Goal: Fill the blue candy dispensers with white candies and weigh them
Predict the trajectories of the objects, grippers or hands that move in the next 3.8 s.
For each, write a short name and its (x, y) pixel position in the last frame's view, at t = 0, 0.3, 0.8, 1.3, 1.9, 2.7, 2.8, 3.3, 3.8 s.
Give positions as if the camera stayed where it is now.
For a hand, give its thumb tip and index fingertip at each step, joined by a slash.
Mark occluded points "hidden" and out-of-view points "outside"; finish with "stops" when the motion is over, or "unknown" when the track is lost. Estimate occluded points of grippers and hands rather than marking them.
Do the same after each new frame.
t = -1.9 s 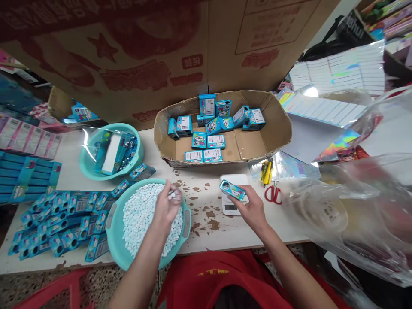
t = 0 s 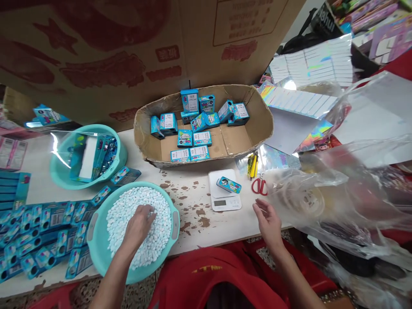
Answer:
left hand: (152, 213)/(153, 211) (147, 216)/(146, 215) (144, 221)/(148, 220) (143, 222)/(148, 216) (142, 220)/(144, 219) (199, 194)/(202, 194) (213, 185)/(218, 186) (219, 175)/(221, 177) (198, 181)/(200, 182)
right hand: (254, 204)/(256, 201) (250, 205)/(252, 201) (247, 205)/(249, 202) (246, 204)/(248, 202) (247, 205)/(248, 203) (250, 204)/(250, 203) (252, 204)/(251, 203) (259, 207)/(258, 205) (251, 208)/(252, 206)

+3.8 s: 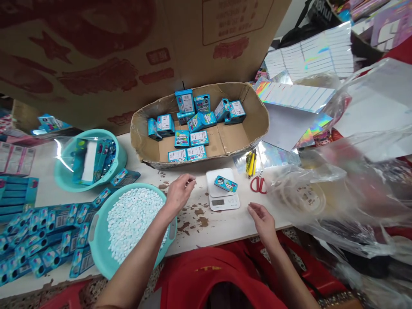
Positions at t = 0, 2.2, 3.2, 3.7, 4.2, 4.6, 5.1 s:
blue candy dispenser: (225, 184) (45, 223) hidden hidden hidden hidden hidden
blue candy dispenser: (164, 124) (163, 130) (153, 182) (145, 224) (137, 223) (133, 220) (134, 218)
left hand: (192, 181)/(194, 182) (53, 218)/(54, 216) (126, 221)/(129, 224) (75, 233)/(89, 232) (68, 235)/(81, 237) (61, 236)/(77, 237) (60, 233)/(75, 233)
right hand: (248, 206)/(249, 204) (155, 122)/(149, 125) unknown

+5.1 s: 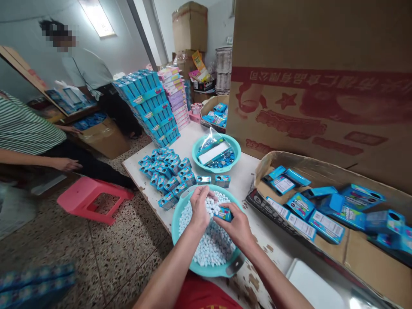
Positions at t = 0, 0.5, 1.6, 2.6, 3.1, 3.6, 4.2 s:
blue candy dispenser: (223, 214) (221, 210) (229, 218) (222, 223) (223, 222) (222, 222) (222, 219)
left hand: (210, 185)/(209, 191) (209, 183)/(209, 188) (212, 200)/(213, 203) (209, 193)/(209, 196) (209, 189)/(209, 197) (206, 188)/(209, 198) (210, 188)/(212, 200)
right hand: (215, 214)/(218, 206) (213, 212)/(215, 204) (224, 220)/(228, 210) (216, 224)/(218, 213) stops

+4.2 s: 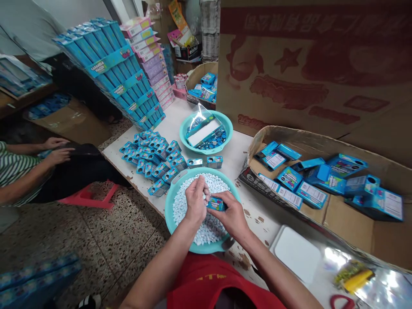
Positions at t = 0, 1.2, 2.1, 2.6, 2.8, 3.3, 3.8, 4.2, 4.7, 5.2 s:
blue candy dispenser: (215, 203) (313, 257) stops
blue candy dispenser: (290, 178) (290, 178) (295, 188) (298, 195) (299, 194) (215, 205) (213, 205) (214, 203) (214, 201) (228, 207)
left hand: (200, 175)/(204, 187) (210, 194)/(208, 189) (207, 187)/(206, 189) (200, 187)/(202, 186) (203, 185)/(204, 186) (200, 178)/(200, 184) (198, 178)/(197, 185) (199, 177)/(202, 187) (203, 177)/(205, 183) (207, 180)/(208, 180)
right hand: (209, 208)/(210, 196) (327, 183)/(324, 176) (279, 186)/(279, 176) (295, 189)/(301, 183) (296, 186)/(301, 178) (210, 210)/(214, 199) (207, 209)/(209, 198) (207, 208)/(211, 198) (208, 206)/(213, 197) (225, 213)/(230, 201)

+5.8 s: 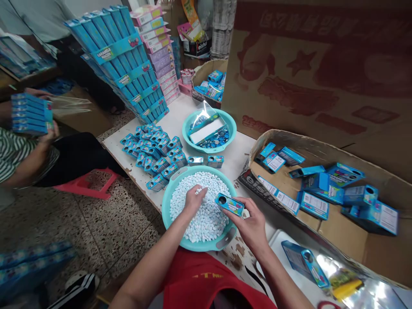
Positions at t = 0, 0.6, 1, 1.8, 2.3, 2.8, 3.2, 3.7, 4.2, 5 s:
blue candy dispenser: (230, 205) (213, 209) (212, 204) (213, 202) (212, 204) (225, 212) (275, 256) outside outside outside
left hand: (208, 188)/(204, 192) (202, 178)/(199, 183) (201, 176)/(201, 181) (203, 172)/(203, 184) (206, 174)/(204, 188) (195, 183)/(194, 188) (233, 202)/(229, 201) (321, 262)/(324, 260) (320, 236)/(310, 232) (334, 265)/(316, 257)
right hand: (226, 208)/(232, 200) (208, 209)/(212, 201) (208, 209)/(211, 200) (208, 206)/(212, 197) (207, 208)/(210, 198) (223, 216)/(228, 206) (274, 263)/(282, 253) outside outside outside

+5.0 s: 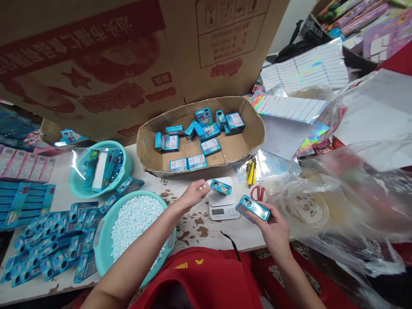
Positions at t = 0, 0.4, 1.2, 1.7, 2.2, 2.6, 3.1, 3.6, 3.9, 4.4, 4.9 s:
blue candy dispenser: (221, 187) (222, 190) (127, 185) stops
blue candy dispenser: (253, 209) (248, 204) (222, 194) (217, 194) (188, 205) (201, 200) (221, 194) (221, 194) (221, 194) (221, 194) (200, 201)
left hand: (213, 187)/(208, 191) (208, 193)/(213, 192) (137, 186)/(137, 186) (156, 184)/(159, 196) (164, 184)/(172, 192) (147, 189)/(154, 191) (134, 206)/(138, 209) (170, 190)/(172, 195) (200, 186)/(201, 188) (146, 229)/(147, 224) (131, 229)/(136, 232)
right hand: (250, 211)/(257, 203) (242, 204)/(249, 199) (240, 196)/(245, 188) (212, 198)/(217, 191) (185, 209)/(187, 201) (200, 203)/(203, 195) (240, 197)/(244, 188) (253, 199)/(254, 195) (253, 199)/(254, 195) (232, 203)/(239, 191) (198, 209)/(204, 198)

